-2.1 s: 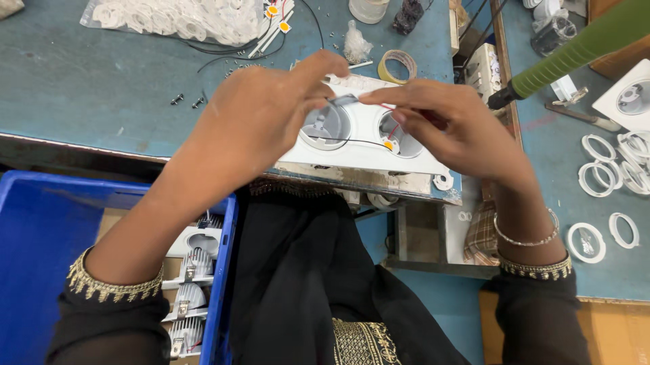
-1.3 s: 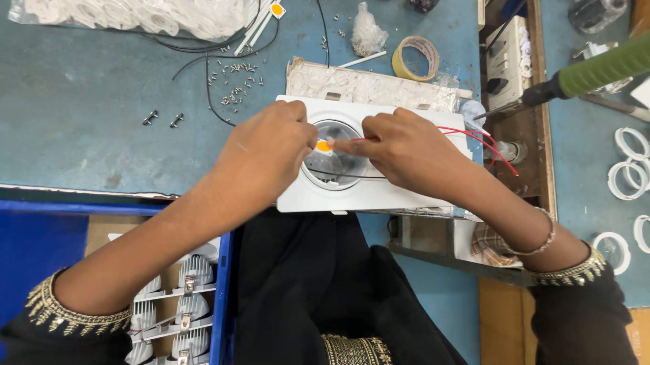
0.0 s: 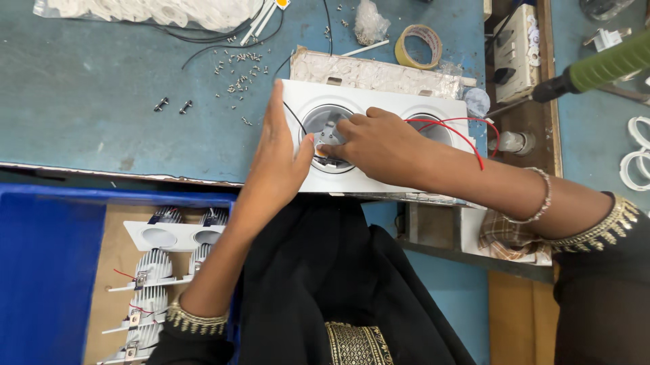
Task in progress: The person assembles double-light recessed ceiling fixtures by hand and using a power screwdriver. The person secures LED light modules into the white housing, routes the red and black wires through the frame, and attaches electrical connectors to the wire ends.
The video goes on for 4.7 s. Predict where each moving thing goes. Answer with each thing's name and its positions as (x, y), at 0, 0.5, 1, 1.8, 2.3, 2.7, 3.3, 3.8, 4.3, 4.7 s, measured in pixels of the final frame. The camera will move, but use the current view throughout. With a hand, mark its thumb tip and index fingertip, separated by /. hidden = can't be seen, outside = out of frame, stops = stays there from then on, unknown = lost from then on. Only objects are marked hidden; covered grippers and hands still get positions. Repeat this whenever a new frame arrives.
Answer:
yellow LED chip with red and black wires: (321, 150) (323, 158) (319, 159) (318, 159) (316, 154) (321, 127) (321, 127) (321, 127) (317, 132) (314, 135)
white plastic LED holder ring: hidden hidden hidden hidden hidden hidden hidden outside (342, 160) (336, 163)
left hand: (312, 136)/(275, 77) (302, 139)/(248, 81) (300, 142)/(252, 83) (315, 148)/(268, 75) (311, 146)/(275, 71) outside outside outside (335, 157)/(342, 145) (326, 154)/(332, 150)
right hand: (358, 151)/(322, 149) (356, 153)/(337, 146) (377, 241)/(374, 233) (382, 174)/(376, 157) (375, 182)/(353, 173) (354, 221)/(341, 218) (357, 217)/(345, 213) (430, 272)/(406, 251) (360, 163)/(342, 116) (347, 181)/(327, 138)

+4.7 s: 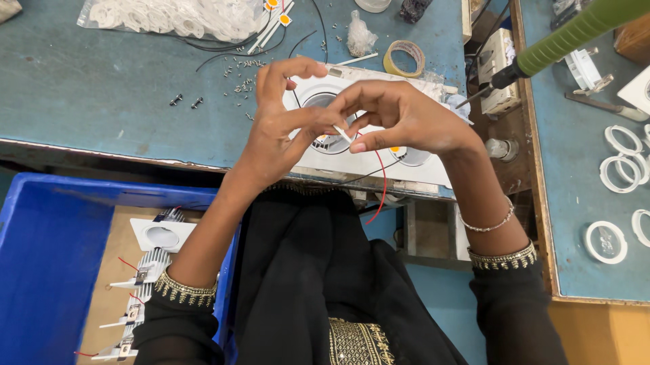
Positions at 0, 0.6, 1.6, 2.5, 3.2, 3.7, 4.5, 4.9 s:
yellow LED chip with red and black wires: (322, 123) (319, 130) (327, 136) (326, 135) (329, 129) (335, 129) (343, 129) (341, 129)
white plastic LED holder ring: (342, 133) (318, 133) (327, 138) (328, 136) (331, 130) (336, 130) (344, 131) (343, 130)
left hand: (334, 126)/(339, 122) (300, 105)/(301, 85) (317, 122)/(317, 123) (313, 129)/(315, 125) (319, 116)/(321, 116) (330, 115)/(332, 114) (332, 120)/(331, 121) (333, 120)/(331, 119)
right hand: (352, 146)/(335, 112) (326, 145)/(317, 125) (336, 210)/(338, 221) (340, 208)/(339, 218) (297, 246)/(285, 237) (374, 133)/(363, 122) (363, 15)/(363, 16) outside

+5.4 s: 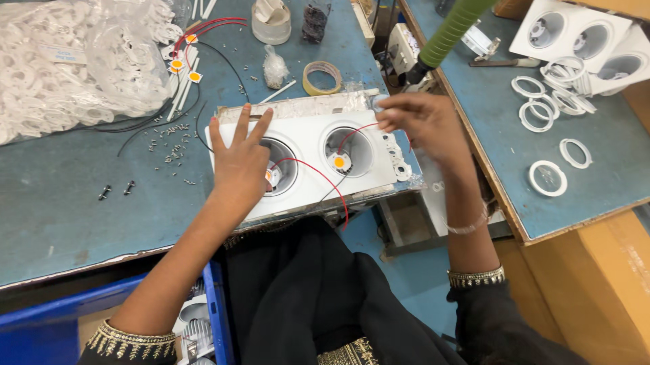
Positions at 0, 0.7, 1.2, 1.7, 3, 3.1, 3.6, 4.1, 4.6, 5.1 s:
green power screwdriver: (449, 32) (449, 32) (449, 32) (475, 48) (517, 71) (530, 80) (403, 112) (306, 77) (283, 83) (268, 90)
left hand: (265, 189)/(258, 169) (262, 182)/(259, 170) (263, 184)/(259, 173) (261, 184)/(256, 173) (262, 189)/(255, 169) (262, 191)/(255, 171) (256, 177)/(257, 178) (256, 175)/(258, 175) (258, 174)/(261, 174) (262, 173)/(264, 177)
right hand: (385, 112)/(380, 104) (383, 118)/(384, 118) (382, 119)/(389, 118) (397, 124)/(398, 120) (528, 59)/(507, 32) (566, 68)/(534, 43) (487, 103)/(423, 78) (403, 77)/(324, 78) (376, 87)/(311, 85) (351, 94)/(294, 95)

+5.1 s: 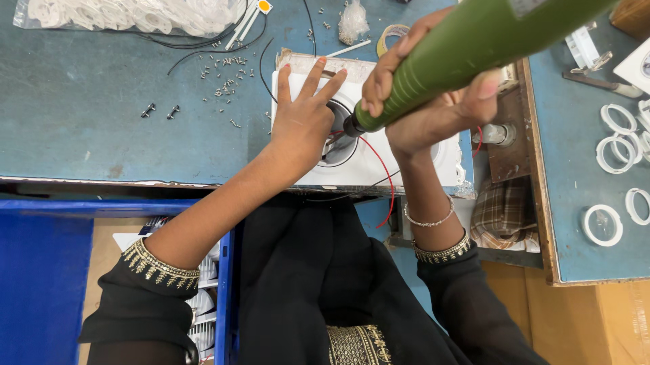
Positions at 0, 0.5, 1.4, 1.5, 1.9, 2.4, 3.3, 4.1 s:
yellow LED chip with red and black wires: (326, 145) (325, 147) (306, 135) stops
white plastic LED holder ring: (327, 147) (328, 149) (308, 136) stops
green power screwdriver: (452, 56) (531, 49) (629, 152) (640, 138) outside outside (626, 194) (549, 182)
left hand: (315, 130)/(315, 135) (314, 137)/(315, 132) (318, 20)/(317, 17) (310, 19)/(308, 17) (298, 22)/(289, 19) (354, 173)/(419, 171) (304, 242)/(295, 215) (324, 252)/(309, 218)
right hand: (505, 83)/(410, 58) outside/(512, 43) outside/(538, 158) (648, 193)/(520, 155) (602, 191)/(497, 161) (604, 209)/(498, 180) (605, 227)/(487, 205) (599, 228)/(475, 195)

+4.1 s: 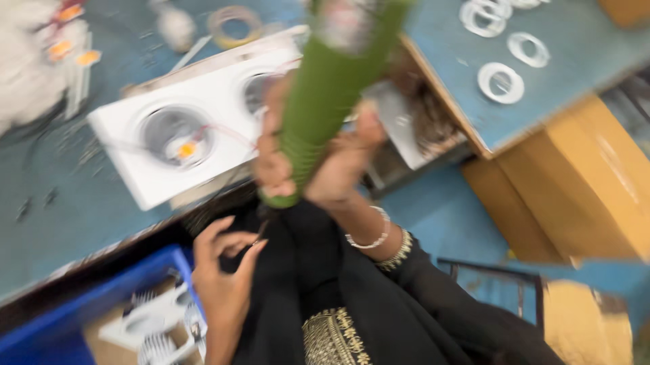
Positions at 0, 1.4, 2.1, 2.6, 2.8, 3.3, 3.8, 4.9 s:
yellow LED chip with red and black wires: (187, 150) (187, 150) (187, 150) (193, 163) (193, 163) (195, 161) (195, 160) (194, 155)
white plastic LED holder ring: (187, 152) (187, 152) (187, 152) (194, 164) (195, 163) (196, 162) (196, 161) (196, 157)
green power screwdriver: (325, 91) (219, 14) (218, 23) (212, 26) (211, 27) (197, 29) (184, 34) (136, 52)
left hand: (260, 243)/(228, 222) (173, 138)/(173, 170) (174, 140)/(174, 171) (175, 169)/(180, 157) (176, 168)/(181, 158) (178, 164)/(183, 157) (177, 161)/(182, 156) (169, 161)/(123, 134)
right hand: (379, 107)/(278, 134) (280, 6)/(192, 25) (285, 20)/(190, 32) (280, 21)/(188, 36) (281, 27)/(186, 37) (258, 27)/(173, 45) (232, 39)/(160, 50) (165, 34)/(115, 64)

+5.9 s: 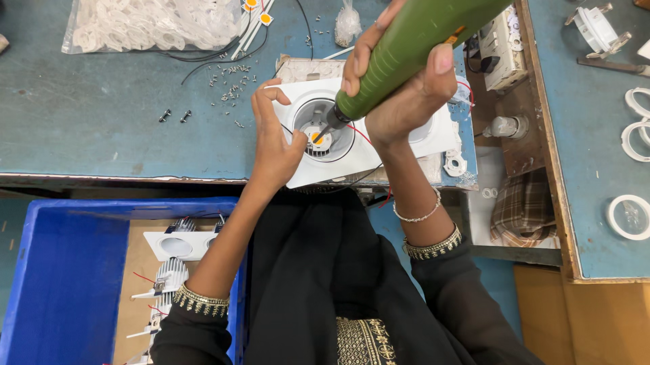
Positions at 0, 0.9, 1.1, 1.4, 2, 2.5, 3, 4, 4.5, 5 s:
green power screwdriver: (398, 51) (393, 56) (379, 53) (375, 48) (383, 47) (392, 43) (374, 44) (422, 40) (426, 38) (403, 36)
left hand: (298, 132)/(283, 101) (300, 129)/(286, 96) (299, 129)/(286, 97) (299, 124)/(288, 93) (300, 122)/(290, 92) (300, 120)/(290, 93) (301, 121)/(294, 95) (305, 126)/(311, 119) stops
right hand: (456, 53)/(381, 28) (429, 72)/(367, 48) (408, 63)/(355, 44) (422, 40)/(359, 33) (434, 43)/(368, 29) (454, 59)/(362, 39) (321, 74)/(333, 53) (380, 51)/(388, 41) (386, 29)/(396, 32) (364, 22)/(370, 49)

